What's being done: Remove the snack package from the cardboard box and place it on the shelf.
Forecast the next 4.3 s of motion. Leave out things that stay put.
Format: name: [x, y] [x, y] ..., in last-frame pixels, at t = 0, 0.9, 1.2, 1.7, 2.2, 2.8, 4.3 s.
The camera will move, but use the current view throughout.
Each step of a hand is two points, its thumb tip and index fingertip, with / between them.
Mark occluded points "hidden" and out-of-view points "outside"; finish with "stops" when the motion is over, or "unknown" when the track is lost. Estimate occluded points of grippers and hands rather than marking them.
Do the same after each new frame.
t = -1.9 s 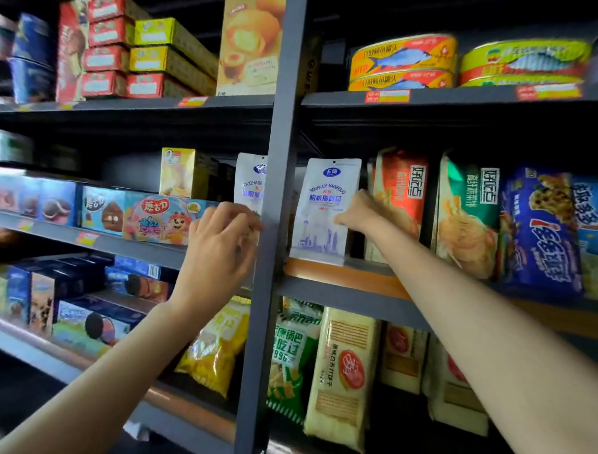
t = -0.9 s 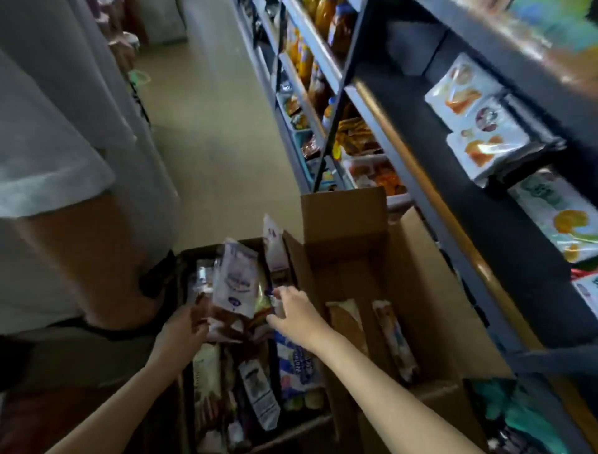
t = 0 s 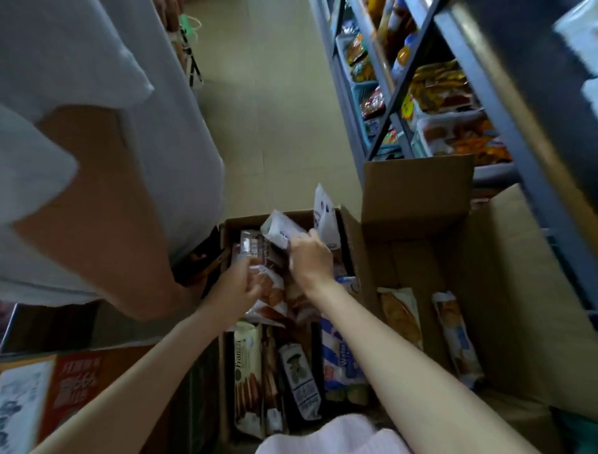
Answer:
blue and white wafer pack: [340, 351] [340, 351] [340, 351] [340, 351] [340, 351] [340, 351] [410, 340]

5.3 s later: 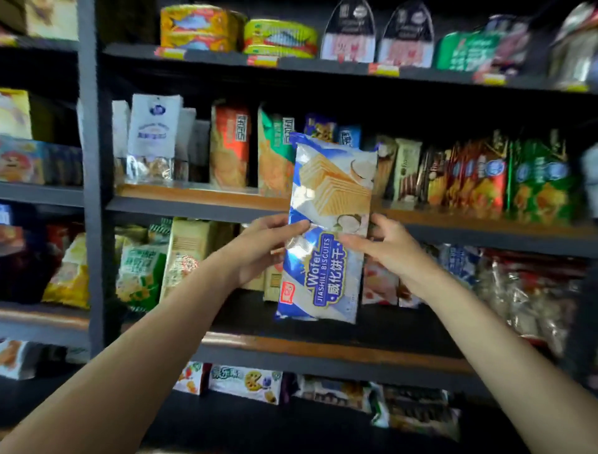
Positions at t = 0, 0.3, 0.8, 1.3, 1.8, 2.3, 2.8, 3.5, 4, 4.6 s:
blue and white wafer pack: [327, 229] [377, 206] [433, 222] [457, 298] [464, 291] [469, 287] stops
red and cream round-biscuit pack: outside outside outside outside outside outside outside outside outside [93, 361]
left hand: [309, 229]/[316, 228] [340, 186]/[343, 180] [366, 274]/[369, 265] [430, 326]/[423, 307] [459, 311]/[453, 297] [415, 296]/[421, 286] outside outside outside [94, 376]/[102, 353]
right hand: [338, 237]/[342, 222] [386, 214]/[392, 196] [433, 247]/[443, 220] [469, 309]/[475, 299] [477, 292]/[480, 259] [456, 304]/[458, 272] outside/[187, 441] outside outside [107, 383]/[154, 312]

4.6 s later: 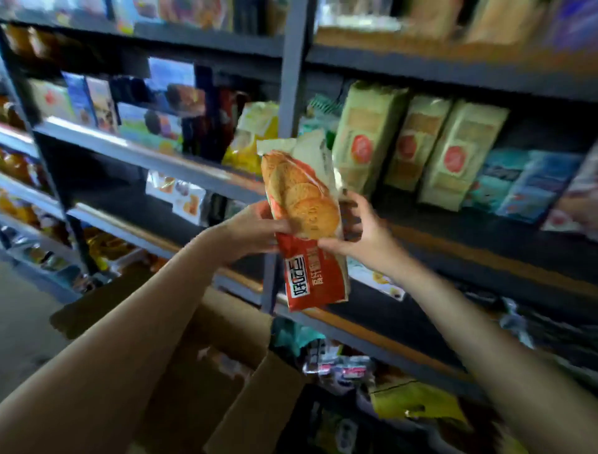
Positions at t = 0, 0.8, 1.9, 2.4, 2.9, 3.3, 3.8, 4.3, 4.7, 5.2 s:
red and cream round-biscuit pack: [305, 221] hidden outside outside outside outside hidden hidden hidden hidden
left hand: [305, 234]/[304, 217] outside [500, 71]/[511, 30] outside outside outside [140, 236]/[147, 220] outside outside outside
right hand: [315, 242]/[343, 189] outside [562, 52]/outside outside outside outside [203, 240]/[196, 221] outside/[33, 449] outside outside

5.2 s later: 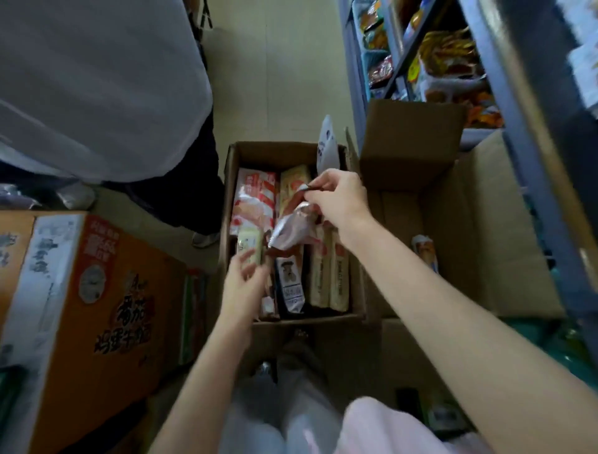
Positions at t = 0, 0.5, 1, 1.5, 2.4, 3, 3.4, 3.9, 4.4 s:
brown and white chocolate wafer pack: [295, 223] [447, 345] outside hidden hidden hidden hidden hidden hidden
left hand: [264, 266]/[255, 248] [428, 336]/[412, 326] outside unknown
right hand: [301, 197]/[305, 193] [537, 375]/[571, 400] unknown

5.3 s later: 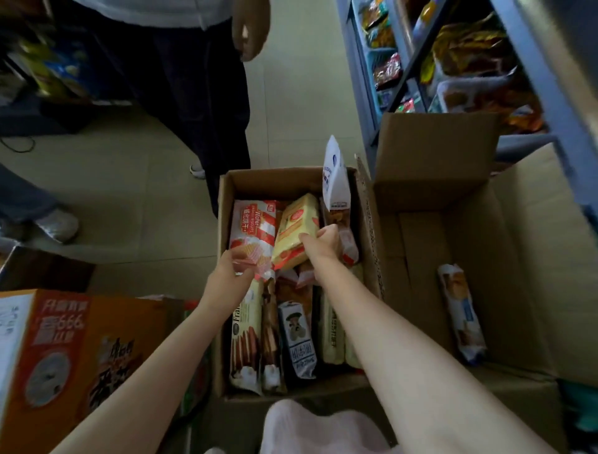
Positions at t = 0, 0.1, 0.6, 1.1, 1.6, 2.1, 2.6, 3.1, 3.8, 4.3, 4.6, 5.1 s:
yellow cracker pack with red trim: [296, 231] [295, 243] outside hidden hidden hidden hidden hidden hidden hidden hidden hidden
pale green Franzzi cookie pack: [246, 332] [246, 332] [246, 332] [246, 332] [246, 332] [246, 332] [246, 332] [246, 332] [246, 332] [241, 336] [302, 273] hidden
left hand: [253, 266]/[247, 251] [258, 264]/[249, 254] [576, 446]/outside unknown
right hand: [304, 234]/[318, 232] [316, 237]/[322, 235] outside unknown

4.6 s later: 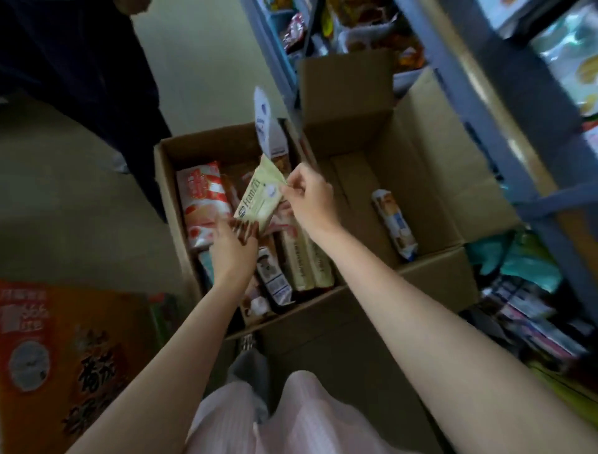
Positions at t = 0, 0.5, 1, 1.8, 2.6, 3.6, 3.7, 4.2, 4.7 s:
red and white strawberry wafer pack: [204, 203] [204, 203] [204, 203] [204, 203] [204, 203] [204, 203] [204, 203] [200, 206] [197, 190]
left hand: [252, 231]/[232, 221] outside unknown

